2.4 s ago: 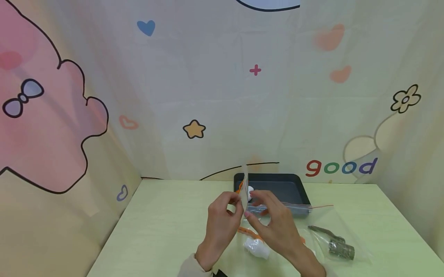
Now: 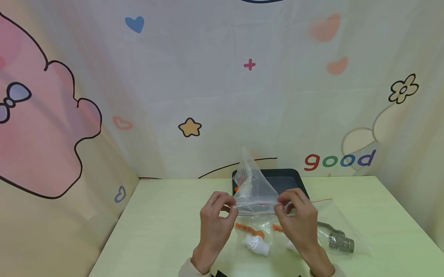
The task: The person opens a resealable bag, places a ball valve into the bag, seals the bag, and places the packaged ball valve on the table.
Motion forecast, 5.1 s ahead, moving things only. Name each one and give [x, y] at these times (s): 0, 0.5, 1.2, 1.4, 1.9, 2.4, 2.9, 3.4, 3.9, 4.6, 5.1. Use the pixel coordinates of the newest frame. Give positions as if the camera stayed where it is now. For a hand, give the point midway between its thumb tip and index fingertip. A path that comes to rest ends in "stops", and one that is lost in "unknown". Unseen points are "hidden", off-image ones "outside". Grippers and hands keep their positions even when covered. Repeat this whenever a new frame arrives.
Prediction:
clear resealable bag with red strip: [253, 189] [250, 192] [239, 208] [235, 208] [225, 210] [222, 212] [222, 212] [222, 212] [222, 212] [226, 214] [231, 213]
white ball valve with orange handle: [243, 189] [243, 189] [243, 189] [243, 189] [243, 189] [243, 189] [243, 189] [242, 192] [242, 194] [246, 193] [261, 191]
left hand: [234, 200] [241, 200] [229, 196] [224, 195] [217, 196] [216, 198] [216, 199] [216, 199] [217, 199] [221, 200] [225, 198]
right hand: [277, 198] [270, 200] [266, 184] [259, 177] [252, 171] [245, 173] [243, 179] [241, 179] [251, 185] [255, 179] [263, 173]

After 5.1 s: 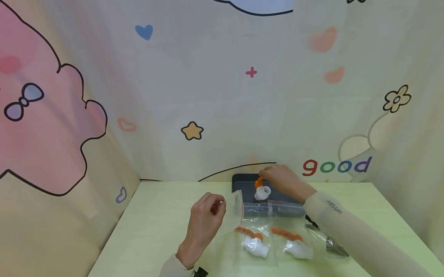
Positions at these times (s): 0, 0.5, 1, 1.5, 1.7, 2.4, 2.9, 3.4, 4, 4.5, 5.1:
clear resealable bag with red strip: [232, 213] [235, 212] [237, 211] [242, 209] [244, 209] [250, 214] [253, 216] [255, 218] [255, 222] [253, 223] [248, 218]
white ball valve with orange handle: [262, 191] [265, 197] [269, 188] [264, 190] [257, 191] [249, 201] [250, 206] [253, 210] [253, 220] [252, 232] [241, 225]
left hand: [226, 199] [229, 198] [231, 198] [236, 196] [238, 196] [243, 195] [244, 195] [247, 197] [247, 197] [245, 196] [235, 190]
right hand: [262, 176] [266, 179] [275, 170] [276, 169] [272, 172] [263, 183] [259, 187] [255, 193] [252, 203] [249, 203] [259, 212]

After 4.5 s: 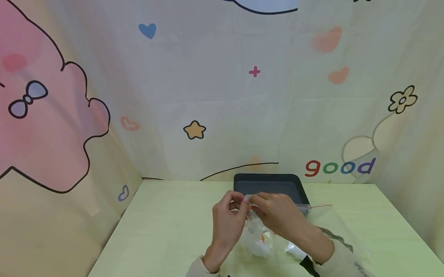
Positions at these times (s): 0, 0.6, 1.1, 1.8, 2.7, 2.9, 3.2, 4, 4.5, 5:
clear resealable bag with red strip: [255, 224] [251, 218] [248, 217] [256, 221] [258, 227] stops
white ball valve with orange handle: [255, 233] [246, 228] [245, 226] [262, 231] [256, 236] stops
left hand: [247, 196] [237, 190] [235, 190] [239, 193] [257, 201] [256, 201] [254, 203] stops
right hand: [251, 203] [261, 212] [256, 212] [264, 198] stops

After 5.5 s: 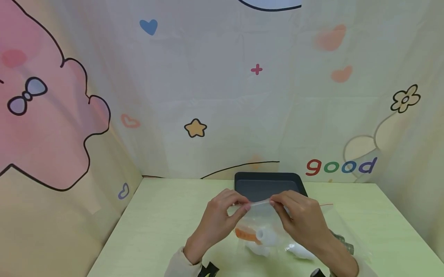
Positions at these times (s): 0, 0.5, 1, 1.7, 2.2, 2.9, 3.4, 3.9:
left hand: [250, 203] [249, 203] [246, 203] [249, 204] [247, 205] [242, 206] [239, 206] [234, 205]
right hand: [268, 199] [268, 200] [270, 198] [268, 199] [273, 199] [275, 199] [276, 199] [278, 197]

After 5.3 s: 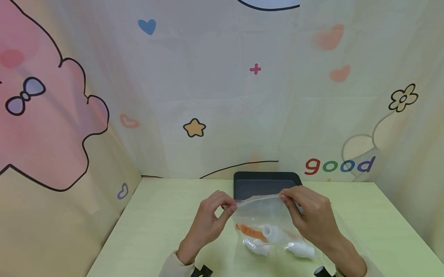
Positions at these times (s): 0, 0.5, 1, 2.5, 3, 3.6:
clear resealable bag with red strip: [262, 222] [261, 222] [260, 221] [212, 241] [213, 235] [214, 232]
white ball valve with orange handle: [268, 233] [267, 233] [267, 231] [211, 250] [211, 250] [213, 244]
left hand: [238, 203] [242, 202] [234, 203] [195, 214] [198, 205] [202, 201]
right hand: [278, 194] [275, 194] [276, 195] [238, 219] [237, 207] [236, 196]

